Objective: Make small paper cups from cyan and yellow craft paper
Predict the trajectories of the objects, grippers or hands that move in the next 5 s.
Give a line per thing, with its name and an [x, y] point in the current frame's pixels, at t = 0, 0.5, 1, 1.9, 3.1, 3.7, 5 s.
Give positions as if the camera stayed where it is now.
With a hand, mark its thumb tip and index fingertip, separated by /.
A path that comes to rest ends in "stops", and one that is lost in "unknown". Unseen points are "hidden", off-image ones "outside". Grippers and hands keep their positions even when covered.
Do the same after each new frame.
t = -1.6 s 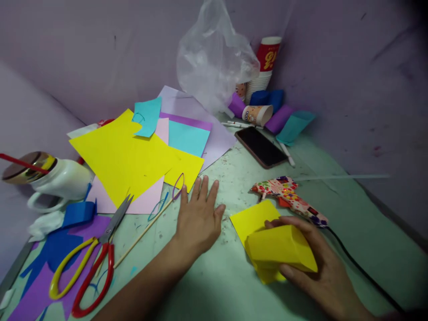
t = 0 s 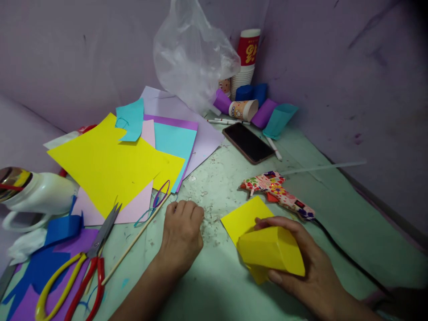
yellow paper cup: [271, 250] [271, 250] [270, 251] [306, 248] [307, 246] [399, 279] [313, 257]
left hand: [194, 216]/[201, 220] [174, 227]/[180, 235] [199, 219]/[203, 224] unknown
right hand: [264, 267]/[266, 226] [264, 265]/[267, 227] [262, 265]/[266, 228] [287, 262]/[298, 222] [291, 258]/[298, 212] [360, 281]/[394, 230] [299, 291]/[295, 238]

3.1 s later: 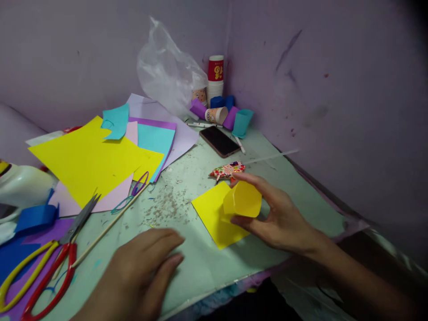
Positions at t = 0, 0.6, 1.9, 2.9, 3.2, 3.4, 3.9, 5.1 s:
yellow paper cup: [242, 201] [294, 212] [252, 214] [221, 238] [233, 248] [236, 244] [239, 236] [213, 239]
left hand: [191, 251]/[198, 231] [238, 270]/[243, 237] [220, 246]/[222, 226] [200, 236]/[207, 233] [212, 244]/[223, 254] [208, 246]/[222, 249] [207, 240]/[220, 246] [205, 233]/[211, 241]
right hand: [234, 214]/[235, 175] [276, 221]/[289, 180] [240, 240]/[241, 203] [249, 252]/[248, 204] [231, 261]/[232, 224] [231, 245]/[240, 225] [236, 238]/[245, 222] [214, 225]/[214, 224]

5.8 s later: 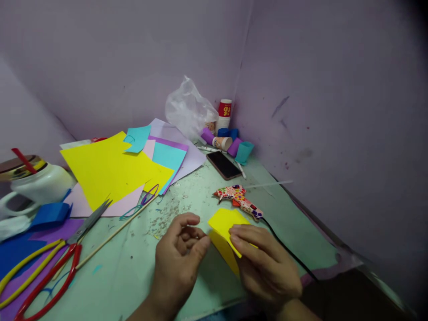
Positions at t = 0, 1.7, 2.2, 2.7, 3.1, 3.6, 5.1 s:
yellow paper cup: [225, 239] [188, 221] [196, 219] [198, 221] [197, 224] [196, 225] [195, 231]
scissors with red and yellow handles: [72, 241] hidden hidden [159, 238] [162, 241] hidden [163, 241]
right hand: [237, 248]/[228, 241] [181, 219]/[187, 219] [189, 218]/[195, 216] [188, 225]/[190, 223] [188, 230]/[190, 226] [186, 232]/[188, 229] [188, 232]/[186, 229]

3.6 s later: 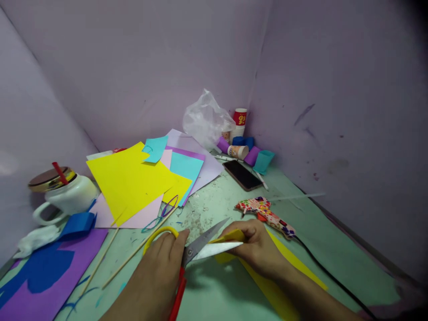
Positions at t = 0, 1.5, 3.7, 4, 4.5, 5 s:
yellow paper cup: [226, 243] [227, 249] [228, 251] [228, 247] [228, 249] [228, 252]
scissors with red and yellow handles: hidden [185, 255] [178, 249] [187, 252] [185, 254] [185, 257]
right hand: [216, 251]/[218, 246] [219, 250]/[217, 248] [220, 239]/[221, 237] [222, 247]/[217, 248] [221, 249]/[218, 250] [222, 251]/[219, 251]

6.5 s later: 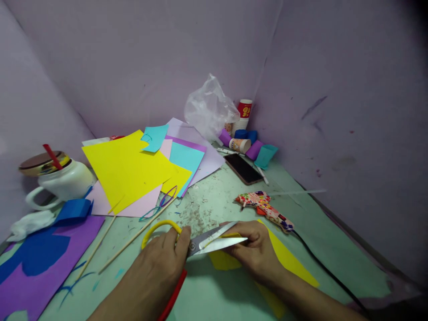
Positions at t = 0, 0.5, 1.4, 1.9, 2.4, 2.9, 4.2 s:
yellow paper cup: [225, 251] [222, 252] [221, 251] [221, 254] [221, 254] [219, 243] [205, 220]
scissors with red and yellow handles: [188, 248] [190, 248] [188, 247] [191, 247] [190, 247] hidden [116, 208]
left hand: [161, 258]/[189, 229] [172, 248]/[192, 229] [167, 252]/[189, 226] [163, 256]/[189, 230] [162, 261]/[188, 236] unknown
right hand: [219, 244]/[214, 245] [217, 246]/[212, 249] [217, 241]/[211, 247] [218, 243]/[216, 252] [210, 245]/[207, 242] [212, 231]/[213, 231] [216, 217]/[215, 214]

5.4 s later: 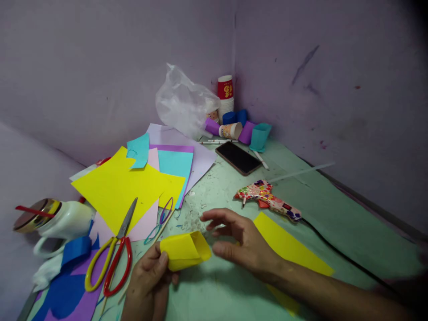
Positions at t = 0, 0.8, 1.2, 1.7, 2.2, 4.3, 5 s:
yellow paper cup: [185, 251] [203, 270] [201, 274] [203, 278] [203, 277] [215, 249] [217, 248]
scissors with red and yellow handles: [120, 237] [120, 237] [120, 237] [120, 237] [120, 237] hidden [179, 265]
left hand: [171, 252]/[175, 249] [199, 277]/[198, 262] [192, 272]/[195, 265] [195, 271]/[196, 284] [193, 268]/[194, 278] unknown
right hand: [208, 252]/[203, 222] [199, 268]/[202, 260] [204, 261]/[201, 264] [200, 268]/[200, 266] [201, 257]/[203, 266] [213, 241]/[218, 239] [218, 251]/[214, 245]

